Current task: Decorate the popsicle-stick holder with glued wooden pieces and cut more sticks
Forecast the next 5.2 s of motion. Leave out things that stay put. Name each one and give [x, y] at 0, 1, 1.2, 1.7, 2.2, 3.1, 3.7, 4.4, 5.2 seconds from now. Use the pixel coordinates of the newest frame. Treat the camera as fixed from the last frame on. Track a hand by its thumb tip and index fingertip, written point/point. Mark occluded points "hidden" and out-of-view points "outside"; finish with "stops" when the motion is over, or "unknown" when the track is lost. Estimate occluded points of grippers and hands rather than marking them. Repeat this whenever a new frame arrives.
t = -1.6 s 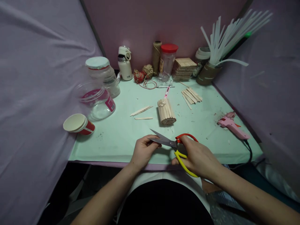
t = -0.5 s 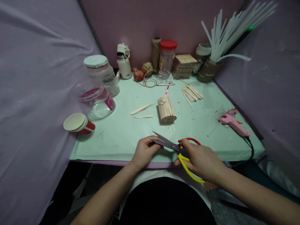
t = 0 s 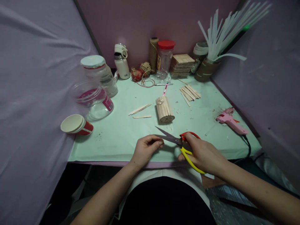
scissors with red and yellow handles: [181, 144] [180, 149] [180, 150] [186, 135] [181, 135] [180, 136] [174, 140] [172, 144] [173, 146]
small cut piece of wooden stick: [162, 141] [160, 143] [161, 143] [164, 143] [165, 142] [166, 142] [156, 136] [155, 139] [156, 139]
left hand: [162, 142]/[162, 141] [161, 146]/[163, 145] [162, 148]/[163, 146] [164, 140]/[163, 141] [165, 139]/[165, 141] [167, 143]/[165, 144] [157, 136]/[156, 136] stops
right hand: [179, 151]/[184, 144] [178, 156]/[183, 148] [178, 156]/[182, 148] [178, 142]/[189, 142] [167, 141]/[173, 135] [166, 143]/[174, 137] [168, 151]/[176, 139] [168, 156]/[175, 143] [169, 154]/[175, 147]

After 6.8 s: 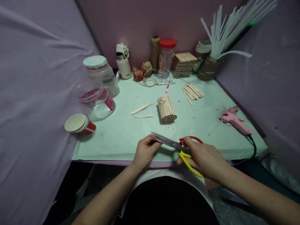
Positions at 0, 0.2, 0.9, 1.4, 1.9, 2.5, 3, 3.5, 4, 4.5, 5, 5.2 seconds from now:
scissors with red and yellow handles: [180, 148] [187, 136] [186, 133] [186, 134] [186, 137] [183, 138] [183, 139] [182, 139] [183, 140] [179, 143] [180, 146] [180, 147]
small cut piece of wooden stick: [160, 141] [162, 139] [169, 142] [170, 144] [167, 140] [168, 142] [169, 141] [168, 141] [168, 141] [162, 139] stops
left hand: [162, 142]/[162, 142] [163, 139]/[162, 140] [170, 142]/[169, 144] [170, 144]/[169, 147] [168, 139]/[168, 142] [170, 142]/[167, 145] [169, 140]/[167, 144] [170, 141]/[167, 144] [170, 142]/[168, 143] [163, 140]/[162, 140] [160, 143]/[162, 141] [161, 144]/[162, 142]
right hand: [178, 154]/[185, 148] [180, 143]/[192, 142] [169, 142]/[179, 136] [171, 143]/[180, 136] [170, 143]/[179, 137] [171, 142]/[177, 137] [169, 143]/[178, 138] [170, 143]/[177, 138] [171, 143]/[177, 138] [176, 152]/[183, 143] [177, 156]/[183, 146] [177, 157]/[183, 147]

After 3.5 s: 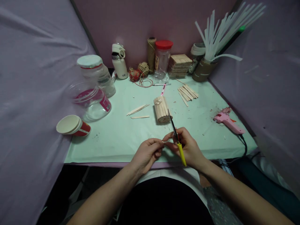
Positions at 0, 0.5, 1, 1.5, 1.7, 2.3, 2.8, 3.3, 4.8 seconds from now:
scissors with red and yellow handles: [178, 140] [178, 141] [175, 144] [176, 147] stops
small cut piece of wooden stick: [164, 142] [164, 142] [158, 140] stops
left hand: [166, 142]/[163, 144] [166, 142]/[163, 144] [159, 141]/[158, 140] [156, 144]/[157, 142] [157, 145]/[158, 143] [157, 145]/[158, 143] [158, 143]/[158, 143] [160, 144]/[159, 147] [158, 146]/[160, 143]
right hand: [166, 144]/[173, 139] [166, 143]/[172, 139] [172, 152]/[178, 144] [172, 156]/[179, 146] [173, 157]/[179, 147] [174, 155]/[179, 147] [174, 157]/[179, 147] [176, 155]/[180, 146] [175, 157]/[180, 146]

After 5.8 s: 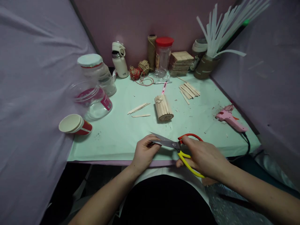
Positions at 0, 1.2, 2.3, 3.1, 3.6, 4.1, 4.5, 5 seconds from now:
scissors with red and yellow handles: [180, 148] [180, 147] [186, 130] [180, 137] [182, 140] [180, 142] [178, 141] [178, 142]
small cut piece of wooden stick: [160, 141] [160, 141] [165, 140] [166, 143] [167, 141] [168, 142] stops
left hand: [160, 144]/[162, 143] [159, 145]/[162, 143] [167, 140]/[165, 141] [167, 141]/[168, 145] [166, 140]/[166, 143] [167, 141]/[168, 143] stops
right hand: [177, 156]/[182, 146] [178, 157]/[182, 146] [172, 139]/[178, 132] [169, 142]/[176, 136] [170, 142]/[176, 137] [170, 145]/[176, 139] stops

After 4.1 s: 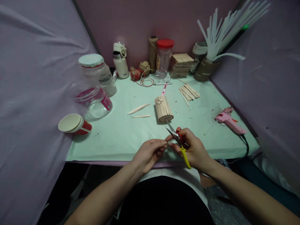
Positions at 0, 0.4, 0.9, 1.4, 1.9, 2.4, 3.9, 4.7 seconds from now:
scissors with red and yellow handles: [180, 144] [178, 143] [177, 143] [179, 143] [178, 144] [178, 145] [192, 122] [177, 129]
small cut piece of wooden stick: [168, 143] [169, 144] [169, 144] [160, 140] [159, 138] [160, 139] [162, 137] [166, 140]
left hand: [167, 142]/[168, 145] [169, 144]/[169, 145] [169, 143]/[170, 145] [160, 139]/[162, 139] [159, 139]/[161, 138] [159, 139]/[160, 138] [162, 136]/[162, 137] [165, 139]/[165, 139]
right hand: [170, 146]/[176, 141] [169, 146]/[177, 141] [169, 145]/[177, 142] [177, 151]/[183, 142] [177, 152]/[181, 143] [176, 153]/[182, 145] [185, 127]/[196, 129] [166, 139]/[174, 133]

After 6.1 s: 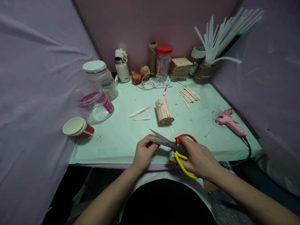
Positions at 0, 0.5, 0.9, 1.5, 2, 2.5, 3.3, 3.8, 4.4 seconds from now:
scissors with red and yellow handles: [175, 148] [176, 149] [178, 150] [180, 150] [191, 115] [185, 116] [188, 116] stops
small cut piece of wooden stick: [158, 140] [159, 141] [160, 142] [161, 143] [163, 137] [165, 139] [172, 147] [172, 145] [170, 141]
left hand: [160, 141]/[161, 142] [160, 142]/[161, 143] [161, 143]/[161, 146] [164, 145]/[163, 146] [164, 136]/[164, 137] [167, 137]/[166, 139] [175, 147]/[173, 151] [171, 143]/[169, 144] [172, 142]/[166, 136]
right hand: [176, 155]/[179, 148] [176, 156]/[180, 149] [177, 155]/[181, 148] [179, 155]/[184, 151] [192, 123]/[195, 121] [186, 122]/[187, 117] [174, 145]/[172, 147] [176, 143]/[175, 144] [173, 144]/[170, 140]

